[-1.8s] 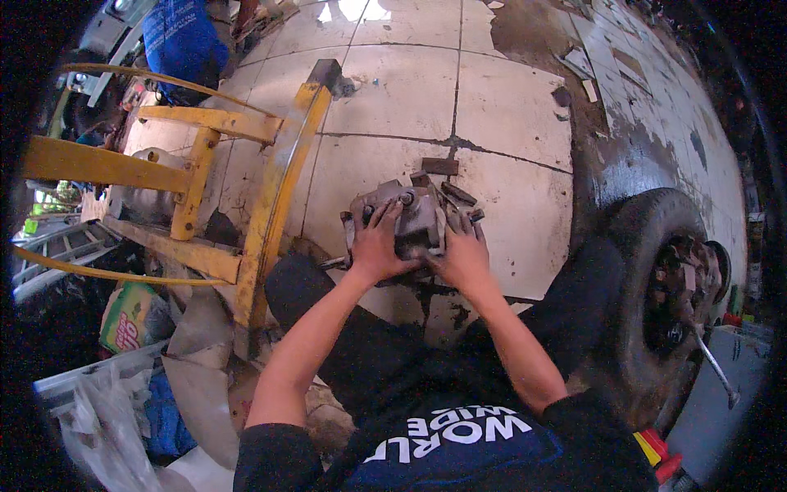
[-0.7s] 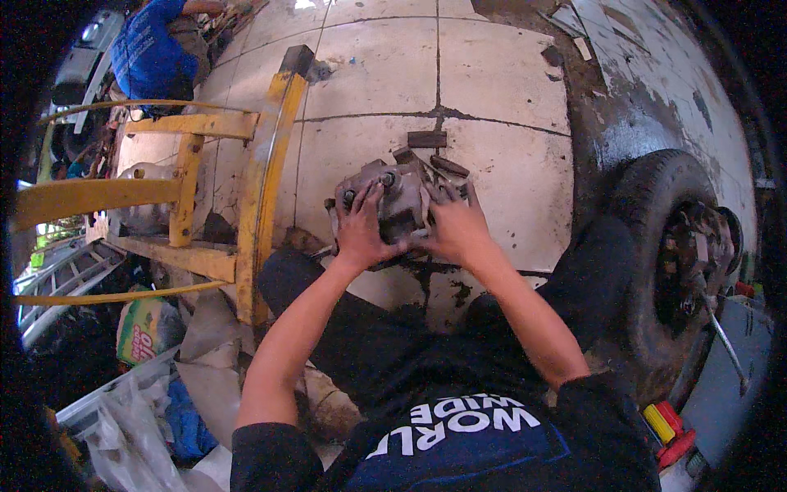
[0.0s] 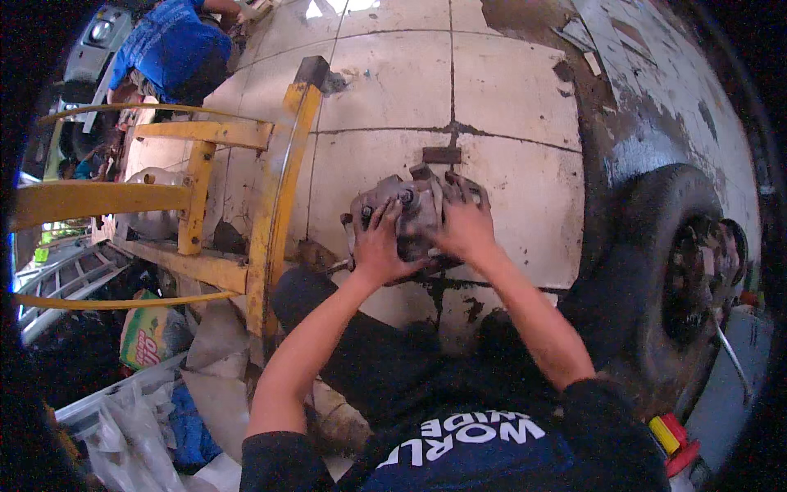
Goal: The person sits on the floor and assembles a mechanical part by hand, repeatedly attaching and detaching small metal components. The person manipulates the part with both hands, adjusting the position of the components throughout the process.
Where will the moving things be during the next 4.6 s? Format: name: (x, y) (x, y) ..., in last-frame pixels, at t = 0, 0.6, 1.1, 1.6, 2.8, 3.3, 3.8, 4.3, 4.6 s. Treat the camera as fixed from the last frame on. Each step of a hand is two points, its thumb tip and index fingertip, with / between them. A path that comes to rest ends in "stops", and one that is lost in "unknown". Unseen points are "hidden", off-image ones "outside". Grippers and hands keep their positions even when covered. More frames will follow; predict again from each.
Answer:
right hand: (415, 240)/(441, 189) (419, 246)/(441, 189) (415, 241)/(439, 186) (412, 256)/(441, 199) (422, 259)/(444, 193) (428, 272)/(447, 198) (422, 277)/(441, 201) (424, 267)/(445, 197) (424, 235)/(442, 190)

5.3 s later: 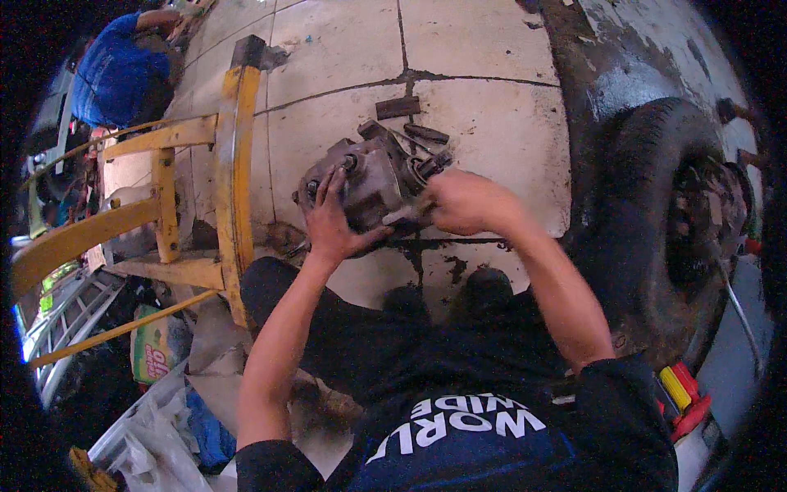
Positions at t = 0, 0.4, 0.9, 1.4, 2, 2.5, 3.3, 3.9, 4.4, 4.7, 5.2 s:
grey metal gearbox housing with shaft: (363, 188) (364, 187) (365, 186) (368, 185) (357, 198) (363, 194) (385, 173) (388, 169) (375, 177) (354, 192) (353, 182)
small piece of sandpaper: (405, 215) (418, 234) (409, 171) (399, 110) (469, 239) (437, 248) (464, 191) (471, 169) (402, 113) (329, 161) (324, 181)
right hand: (433, 209)/(424, 200) (434, 211)/(428, 208) (435, 183)/(431, 175) (403, 149)/(399, 134) (443, 197)/(464, 209) (420, 204)/(444, 218) (444, 156)/(458, 164) (455, 136)/(465, 134) (407, 91)/(406, 88) (354, 165)/(329, 153) (366, 219)/(335, 173)

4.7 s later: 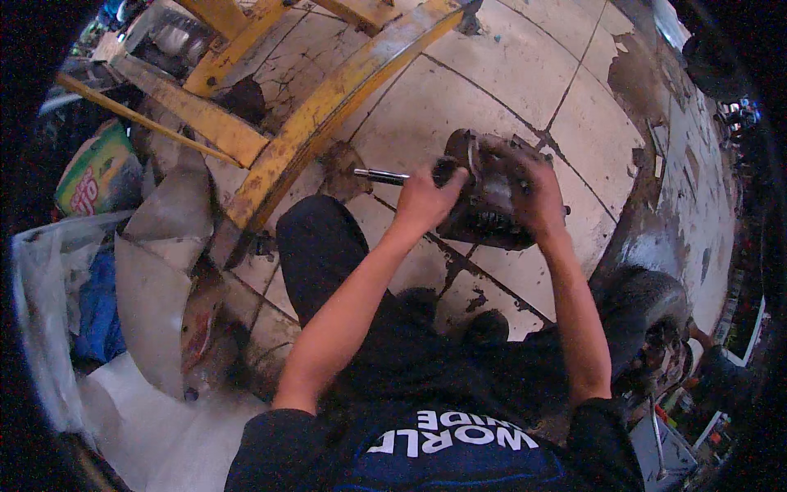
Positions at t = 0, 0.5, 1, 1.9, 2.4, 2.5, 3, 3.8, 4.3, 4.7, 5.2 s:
small piece of sandpaper: (496, 151) (476, 160) (472, 163) (467, 153) (464, 154) (464, 153) (463, 148) (461, 140) stops
left hand: (467, 173)/(450, 166) (488, 162)/(473, 162) (471, 178)/(453, 177) (499, 186)/(461, 142) (513, 202)/(454, 164) (510, 199)/(449, 165) (512, 219)/(444, 174) (495, 196)/(455, 145) (494, 185)/(448, 146) (496, 204)/(460, 149) (506, 207)/(446, 155)
right hand: (512, 172)/(503, 147) (484, 218)/(490, 163) (490, 180)/(484, 152) (499, 132)/(507, 119) (494, 124)/(503, 118) (493, 124)/(500, 118) stops

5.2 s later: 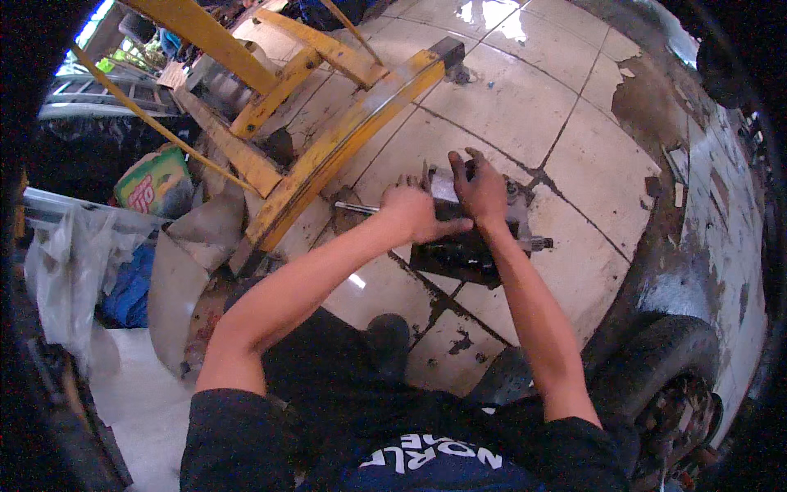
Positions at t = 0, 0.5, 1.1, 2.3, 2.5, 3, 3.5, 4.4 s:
small piece of sandpaper: (425, 178) (427, 182) (418, 181) (435, 175) (438, 171) (447, 157) (447, 153) (435, 158)
left hand: (468, 236)/(421, 191) (447, 214)/(415, 202) (409, 176)/(408, 185) (432, 186)/(427, 177) (433, 189)/(433, 176) (432, 146)/(442, 148) (435, 147)/(448, 152) (438, 174)/(442, 162)
right hand: (455, 156)/(473, 151) (457, 155)/(474, 153) (456, 156)/(472, 152) (458, 167)/(474, 154) (455, 169)/(469, 154) (462, 166)/(461, 162) (463, 152)/(462, 148) (448, 163)/(464, 177)

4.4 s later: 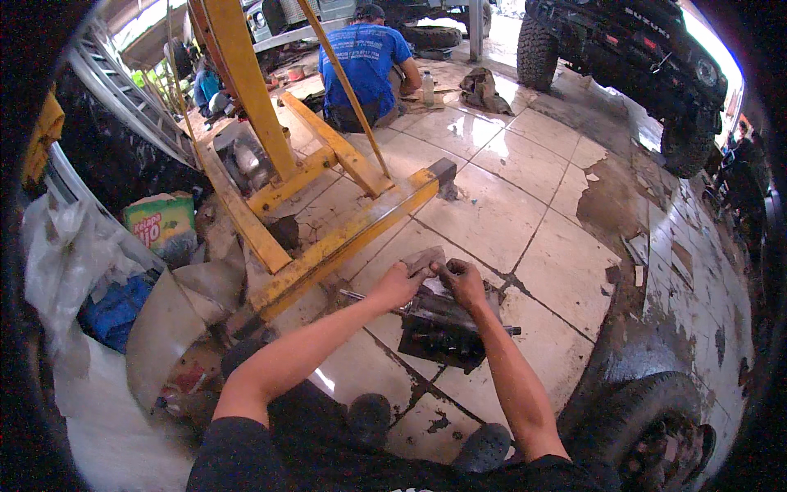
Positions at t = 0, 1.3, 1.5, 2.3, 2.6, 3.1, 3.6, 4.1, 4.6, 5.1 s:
small piece of sandpaper: (424, 261) (415, 286) (414, 281) (415, 268) (416, 270) (410, 280) (416, 278) (413, 280) stops
left hand: (428, 272)/(430, 264) (417, 299)/(412, 280) (427, 295)/(419, 273) (441, 298)/(419, 264) (438, 298)/(422, 260) (429, 307)/(421, 265) (454, 322)/(410, 306) (466, 330)/(441, 281) (456, 324)/(429, 278) (437, 301)/(413, 285)
right hand: (434, 266)/(445, 278) (454, 254)/(447, 263) (457, 253)/(449, 263) (466, 246)/(452, 255) (467, 247)/(451, 254) (466, 247)/(453, 254) (456, 248)/(447, 256) (467, 247)/(448, 258) (471, 247)/(451, 257) (479, 246)/(454, 257)

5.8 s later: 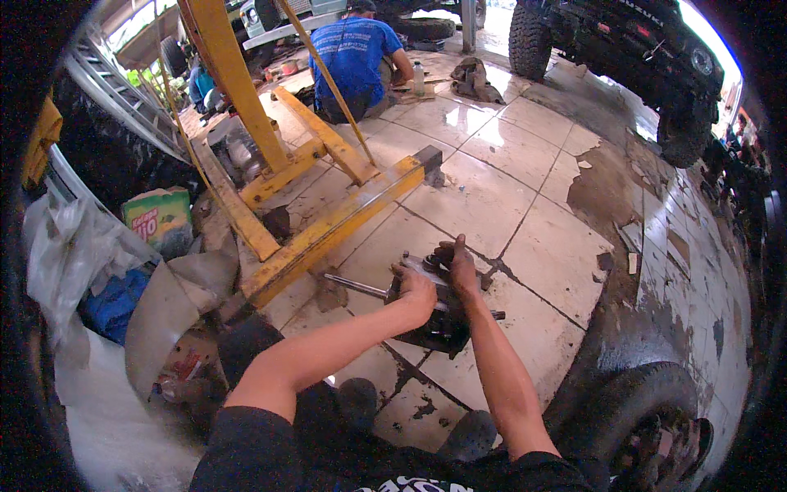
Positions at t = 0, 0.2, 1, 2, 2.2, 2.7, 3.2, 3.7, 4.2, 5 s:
small piece of sandpaper: (407, 264) (395, 271) (395, 270) (379, 268) (388, 266) (397, 269) (400, 256) (396, 270) (405, 262) (402, 272)
left hand: (415, 301)/(413, 293) (409, 303)/(408, 294) (403, 296)/(400, 284) (406, 300)/(400, 288) (404, 291)/(399, 282) (401, 276)/(393, 281) (406, 275)/(389, 286) (414, 295)/(406, 258) (413, 298)/(409, 264) (421, 309)/(413, 266)
right hand: (459, 235)/(436, 247) (456, 236)/(432, 249) (456, 238)/(433, 250) (453, 239)/(431, 251) (453, 236)/(433, 248) (452, 237)/(434, 249) (451, 238)/(434, 249) (444, 256)/(440, 262) (427, 274)/(435, 265) (432, 273)/(441, 262)

